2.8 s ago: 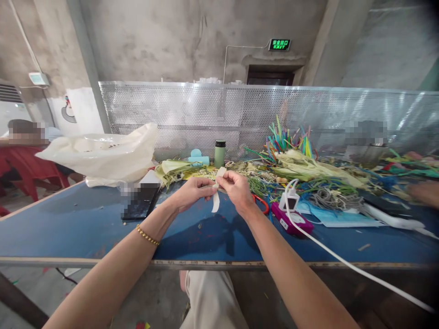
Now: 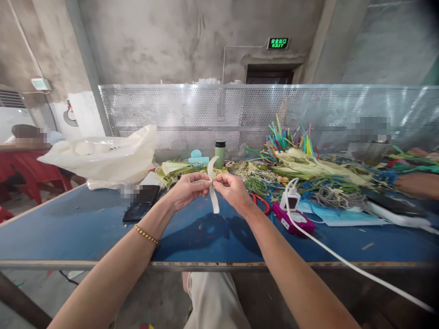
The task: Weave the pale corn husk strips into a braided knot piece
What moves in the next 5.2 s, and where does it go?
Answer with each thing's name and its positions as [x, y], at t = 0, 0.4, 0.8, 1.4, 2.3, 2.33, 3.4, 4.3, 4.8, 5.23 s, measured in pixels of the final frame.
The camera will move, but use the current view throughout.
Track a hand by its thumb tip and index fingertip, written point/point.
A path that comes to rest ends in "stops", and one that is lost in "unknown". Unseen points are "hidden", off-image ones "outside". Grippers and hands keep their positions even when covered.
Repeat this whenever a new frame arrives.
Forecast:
pale corn husk knot piece: [211, 183] [210, 181] [211, 181] [212, 185] [211, 181] [211, 181] [214, 180] [210, 180] [209, 192] [210, 197]
left hand: [213, 184]/[211, 181] [211, 184]/[211, 180] [211, 184]/[212, 179] [217, 187]/[211, 185] [212, 182]/[208, 183] [212, 183]/[208, 183] [209, 181]/[206, 183] [203, 185]/[212, 183] [206, 192]/[211, 191] [210, 198]/[216, 194]
right hand: [212, 183]/[213, 186] [211, 181]/[212, 183] [212, 178]/[213, 182] [212, 181]/[215, 185] [209, 183]/[210, 186] [208, 183]/[210, 186] [212, 180]/[215, 180] [208, 182]/[209, 184] [210, 192]/[214, 195] [212, 199]/[215, 201]

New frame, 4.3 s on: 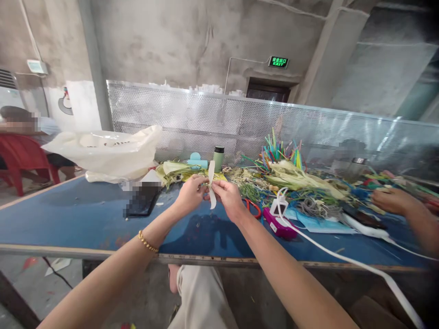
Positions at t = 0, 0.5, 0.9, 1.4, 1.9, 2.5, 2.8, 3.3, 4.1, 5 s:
pale corn husk knot piece: [211, 183] [208, 194] [209, 198] [211, 196] [211, 197] [214, 198] [214, 198] stops
left hand: [204, 187]/[211, 185] [205, 194]/[209, 193] [209, 199]/[214, 196] [215, 199]/[211, 202] [217, 200]/[213, 202] [220, 200]/[213, 204] [216, 194]/[216, 202] [217, 202]/[214, 199] [216, 198]/[211, 200] [209, 197]/[208, 202]
right hand: [209, 184]/[209, 186] [209, 194]/[213, 197] [210, 200]/[213, 202] [211, 199]/[211, 203] [214, 192]/[217, 199] [216, 192]/[218, 198] [217, 191]/[219, 197] [217, 191]/[217, 197] [212, 195]/[213, 201] [213, 195]/[211, 200]

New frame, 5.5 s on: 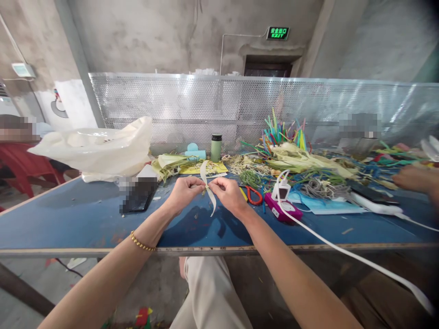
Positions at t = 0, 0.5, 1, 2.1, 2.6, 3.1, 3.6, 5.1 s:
right hand: [209, 184]/[211, 192] [209, 190]/[209, 190] [211, 187]/[212, 185] [211, 181]/[214, 186] [209, 187]/[205, 185] [209, 186]/[207, 186] [209, 185]/[205, 183] [209, 183]/[210, 187]

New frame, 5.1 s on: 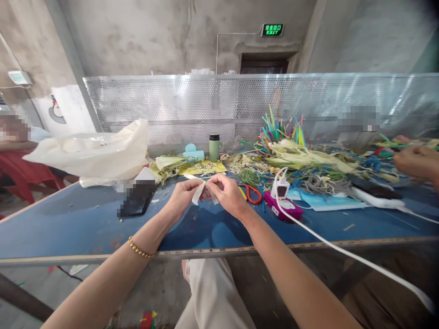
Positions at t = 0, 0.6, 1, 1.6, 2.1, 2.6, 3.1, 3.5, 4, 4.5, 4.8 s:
left hand: [209, 188]/[208, 193] [207, 189]/[204, 192] [207, 187]/[205, 192] [207, 190]/[203, 195] [206, 187]/[205, 189] [207, 188]/[206, 188] [210, 189]/[209, 193] [211, 193]/[209, 193] [206, 188]/[207, 185] [205, 184]/[203, 186] [205, 184]/[202, 185]
right hand: [206, 184]/[208, 188] [208, 187]/[208, 189] [215, 177]/[211, 177] [208, 186]/[209, 191] [209, 186]/[210, 191] [208, 181]/[210, 187] [209, 181]/[213, 187] [212, 181]/[214, 187] [218, 173]/[218, 181] [206, 185]/[204, 188] [206, 187]/[208, 192]

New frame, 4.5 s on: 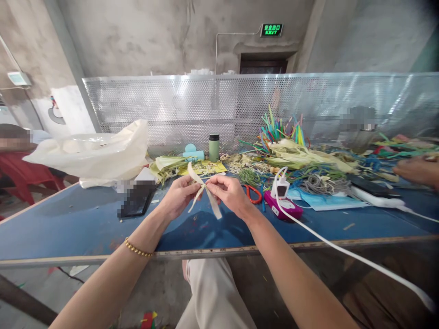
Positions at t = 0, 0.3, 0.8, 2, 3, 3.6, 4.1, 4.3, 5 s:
pale corn husk knot piece: [204, 186] [204, 187] [208, 181] [207, 181] [207, 189] [208, 192] [209, 191] [210, 192] [205, 197]
left hand: [205, 184]/[203, 187] [206, 185]/[202, 185] [207, 184]/[209, 177] [207, 184]/[208, 182] [211, 188]/[211, 195] [213, 193]/[207, 202] [211, 191]/[212, 197] [211, 195]/[212, 198] [209, 200]/[208, 203]
right hand: [206, 185]/[205, 188] [206, 187]/[208, 192] [209, 180]/[212, 186] [202, 188]/[206, 196] [208, 181]/[216, 188] [210, 182]/[215, 188] [211, 181]/[218, 189] [214, 175]/[219, 187] [201, 181]/[203, 186]

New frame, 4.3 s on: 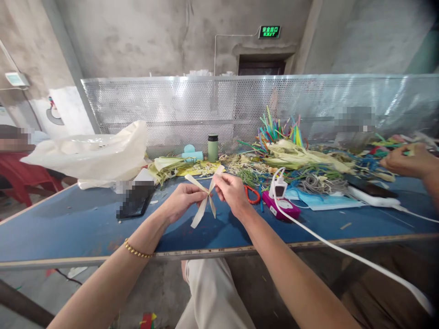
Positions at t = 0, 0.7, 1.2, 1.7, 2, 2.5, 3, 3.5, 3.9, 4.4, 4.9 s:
left hand: [210, 195]/[211, 199] [208, 201]/[207, 204] [209, 197]/[207, 201] [212, 199]/[211, 205] [209, 194]/[207, 200] [204, 198]/[206, 201] [209, 200]/[205, 205] [207, 189]/[203, 198] [207, 194]/[207, 195] [204, 182]/[206, 192] [205, 183]/[206, 195]
right hand: [213, 176]/[217, 188] [200, 182]/[202, 187] [206, 180]/[209, 183] [206, 181]/[212, 181] [205, 183]/[211, 184] [205, 189]/[209, 188] [205, 184]/[210, 185] [205, 188]/[203, 189] [207, 187]/[204, 189] [208, 188]/[203, 190] [207, 190]/[203, 194]

